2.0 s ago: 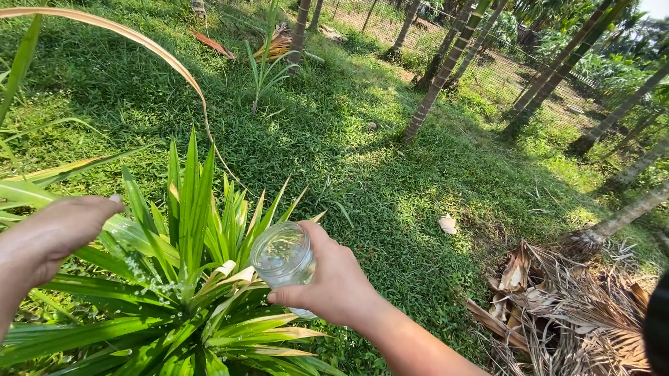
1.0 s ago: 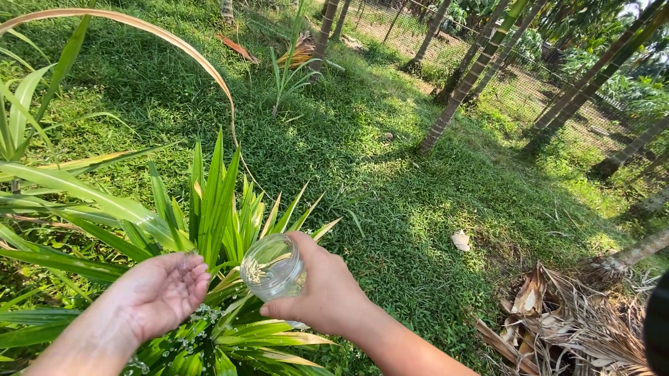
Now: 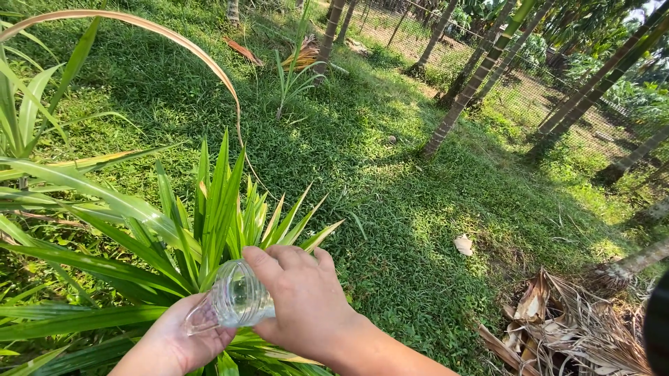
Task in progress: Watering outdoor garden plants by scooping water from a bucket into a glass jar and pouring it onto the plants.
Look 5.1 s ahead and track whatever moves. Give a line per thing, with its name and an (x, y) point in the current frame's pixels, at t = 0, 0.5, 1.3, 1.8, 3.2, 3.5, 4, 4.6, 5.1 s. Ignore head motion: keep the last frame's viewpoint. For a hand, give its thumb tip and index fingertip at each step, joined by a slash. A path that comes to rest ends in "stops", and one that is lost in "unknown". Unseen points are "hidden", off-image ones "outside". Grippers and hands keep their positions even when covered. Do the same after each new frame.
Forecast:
clear glass jar: (248, 294) (293, 274) (252, 297) (335, 281) (380, 299) (376, 303) (355, 297) (391, 306) (364, 308)
left hand: (212, 292)/(225, 293) (106, 251)/(106, 260) (212, 304)/(222, 312) (252, 201)/(252, 212) (311, 194)/(305, 197) (282, 165)/(282, 177) (308, 303)/(314, 311) (322, 184)/(317, 184) (314, 285)/(321, 295)
right hand: (259, 327)/(252, 250) (280, 319)/(299, 240) (265, 334)/(256, 256) (319, 320)/(344, 249) (363, 337)/(396, 269) (363, 344)/(393, 268) (359, 337)/(367, 262) (376, 344)/(406, 277) (362, 350)/(377, 271)

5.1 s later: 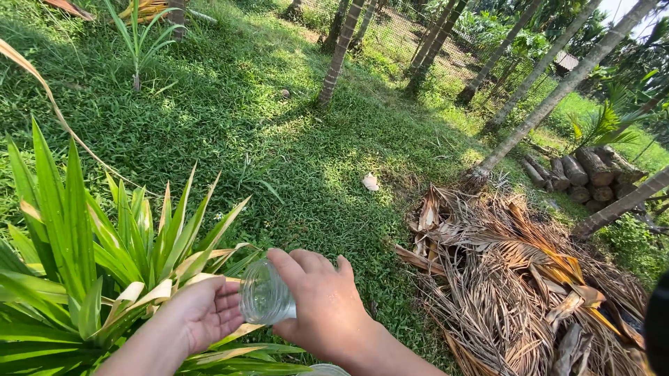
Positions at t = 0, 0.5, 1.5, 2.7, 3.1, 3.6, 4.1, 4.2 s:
clear glass jar: (273, 291) (283, 278) (231, 292) (195, 299) (205, 278) (218, 282) (182, 299) (193, 285)
left hand: (225, 280)/(236, 287) (220, 238)/(230, 251) (202, 302)/(210, 310) (150, 315)/(165, 320) (110, 240)/(130, 251) outside (160, 306)/(169, 311) (146, 293)/(155, 298)
right hand: (280, 333)/(278, 249) (278, 323)/(297, 238) (250, 324)/(229, 251) (214, 334)/(185, 260) (210, 328)/(218, 234) (224, 325)/(224, 236) (203, 331)/(174, 256) (204, 329)/(195, 241)

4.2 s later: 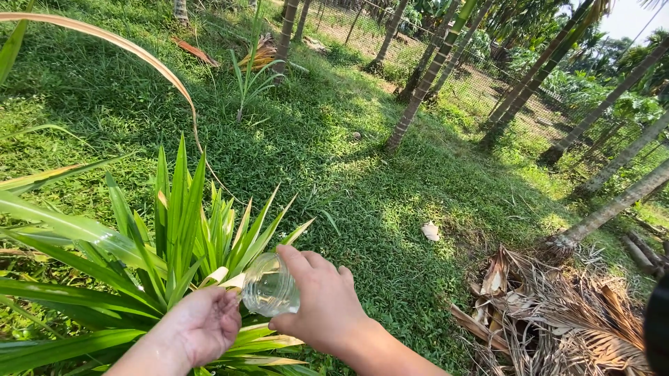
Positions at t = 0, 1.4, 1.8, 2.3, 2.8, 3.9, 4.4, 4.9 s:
clear glass jar: (274, 286) (247, 302) (261, 306) (234, 313) (239, 298) (245, 304) (297, 300) (303, 300)
left hand: (224, 286)/(230, 292) (194, 298)/(205, 303) (40, 227)/(43, 232) (160, 320)/(179, 323) (170, 301)/(177, 308) (216, 312)/(229, 319) (191, 175)/(184, 176) (229, 287)/(243, 294)
right hand: (276, 328)/(282, 248) (246, 350)/(251, 261) (257, 356)/(270, 262) (244, 350)/(223, 277) (244, 342)/(240, 256) (252, 332)/(231, 267) (288, 347)/(312, 260) (308, 335)/(295, 265)

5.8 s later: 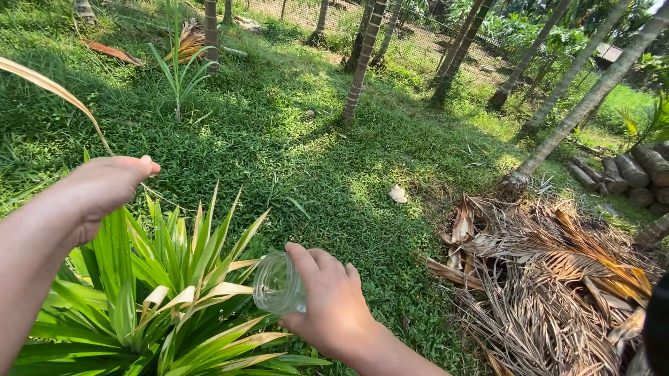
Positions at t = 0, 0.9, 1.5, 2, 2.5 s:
clear glass jar: (283, 284) (280, 270) (295, 275) (292, 276) (315, 283)
left hand: (157, 171)/(163, 179) (217, 232)/(232, 246) (191, 226)/(211, 236) (262, 296)/(271, 302) (210, 148)/(209, 159)
right hand: (284, 325)/(294, 243) (279, 313)/(286, 230) (301, 308)/(288, 237) (296, 306)/(282, 238) (311, 323)/(327, 245)

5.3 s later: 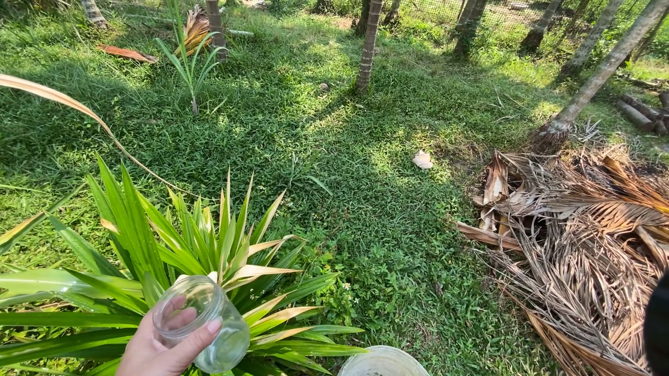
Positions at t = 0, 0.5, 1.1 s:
clear glass jar: (205, 324) (294, 303) (268, 264)
left hand: (211, 322)/(179, 296) (296, 308)/(289, 265) (206, 280)/(224, 281)
right hand: outside/(369, 362) (290, 366)/(315, 267) (308, 273)/(268, 224)

